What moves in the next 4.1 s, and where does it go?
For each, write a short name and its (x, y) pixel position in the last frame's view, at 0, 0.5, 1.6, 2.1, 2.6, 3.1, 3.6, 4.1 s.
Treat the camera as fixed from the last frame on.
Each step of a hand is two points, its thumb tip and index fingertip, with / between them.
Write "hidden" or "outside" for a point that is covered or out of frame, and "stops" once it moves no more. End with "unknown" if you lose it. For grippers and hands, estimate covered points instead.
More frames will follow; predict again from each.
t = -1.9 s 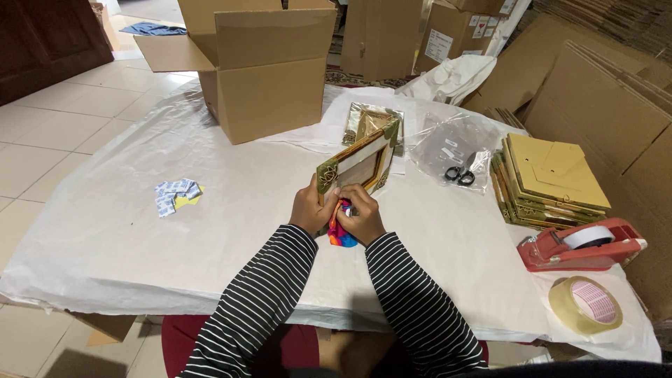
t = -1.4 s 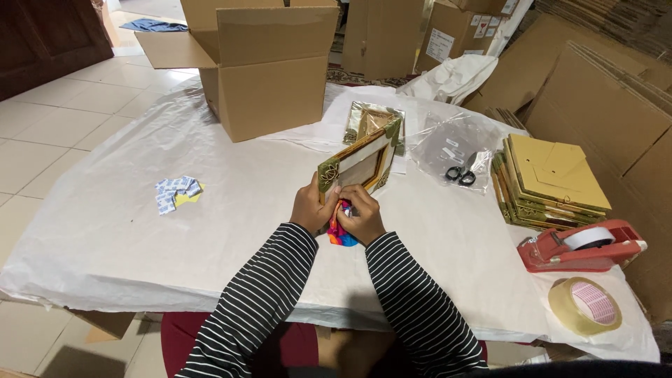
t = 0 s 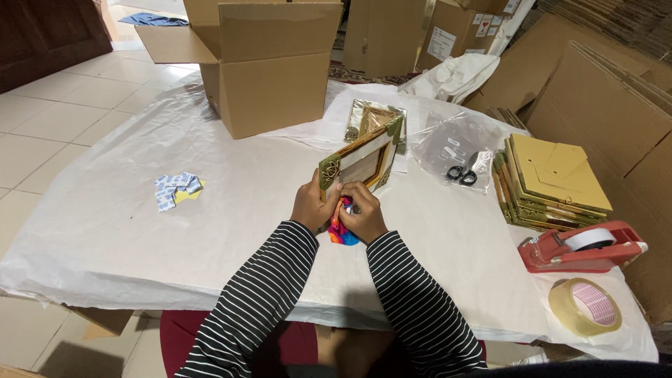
right hand: (340, 200)/(340, 197) (340, 200)/(339, 197) (338, 200)/(339, 199) (343, 197)/(342, 195) (342, 197)/(340, 195) (340, 196)/(340, 196) (344, 195)/(340, 192) (352, 188)/(355, 190)

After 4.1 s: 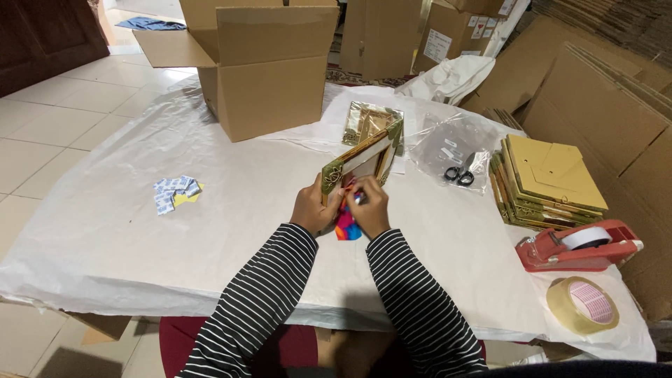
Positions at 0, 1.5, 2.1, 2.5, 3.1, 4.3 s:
multicolored cloth: (348, 218) (356, 215) (371, 203) (378, 183) (372, 184) (361, 193)
right hand: (351, 190)/(353, 193) (358, 192)/(357, 190) (373, 183)/(381, 177) (396, 176)/(390, 172) (374, 183)/(376, 178) (356, 191)/(356, 186)

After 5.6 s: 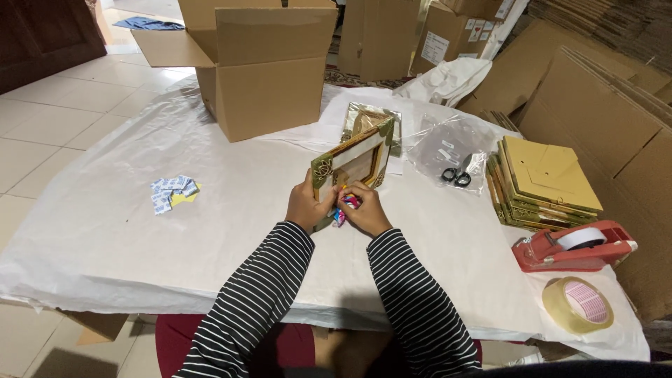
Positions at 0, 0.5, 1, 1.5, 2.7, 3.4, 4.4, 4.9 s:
multicolored cloth: (343, 207) (367, 191) (350, 201) (359, 196) (360, 195) (344, 201) (368, 191) (383, 176)
left hand: (334, 188)/(322, 173) (336, 186)/(324, 176) (334, 188)/(323, 175) (333, 187)/(325, 172) (333, 187)/(328, 170) (325, 180)/(313, 162) (328, 177)/(318, 162) (351, 199)/(342, 181)
right hand: (337, 202)/(339, 197) (366, 182)/(368, 178) (342, 196)/(344, 190) (356, 188)/(357, 184) (353, 188)/(357, 184) (339, 198)/(339, 193) (365, 184)/(366, 180) (374, 174)/(380, 166)

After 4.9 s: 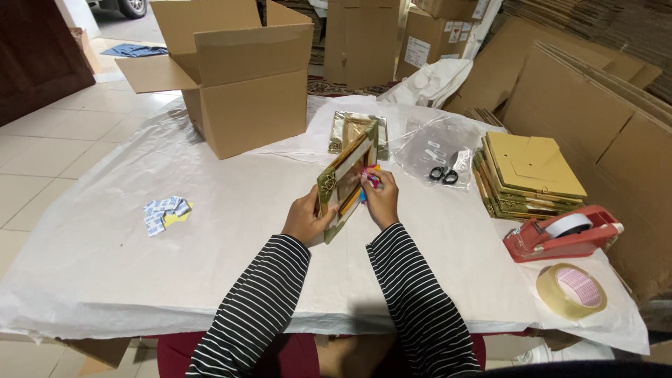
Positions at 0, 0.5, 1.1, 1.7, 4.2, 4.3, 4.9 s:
green and gold picture frame: (346, 181) (346, 182) (347, 181) (348, 180) (350, 199) stops
multicolored cloth: (370, 181) (368, 168) (371, 161) (381, 163) (407, 191) (406, 190) (412, 182)
right hand: (361, 180)/(366, 172) (355, 181)/(367, 164) (356, 173)/(374, 157) (378, 163)/(381, 159) (411, 176)/(413, 183) (406, 176)/(400, 188) (417, 167)/(411, 172)

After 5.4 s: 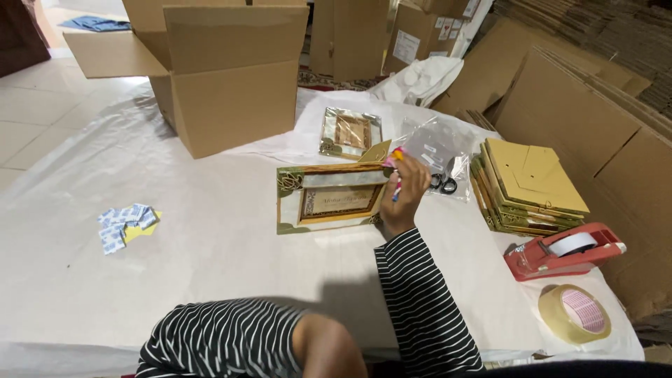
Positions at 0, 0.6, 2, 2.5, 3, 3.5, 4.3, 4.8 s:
multicolored cloth: (395, 170) (359, 147) (343, 168) (314, 163) (389, 169) (352, 170) (355, 170) (344, 161)
left hand: (207, 237)/(164, 159) (286, 105)/(280, 82) (300, 192)/(295, 186) stops
right hand: (396, 174)/(393, 159) (349, 137)/(356, 143) (349, 169)/(336, 159) (319, 177)/(303, 160) (389, 163)/(382, 161) (351, 169)/(340, 167) (356, 168)/(343, 167) (346, 173)/(338, 161)

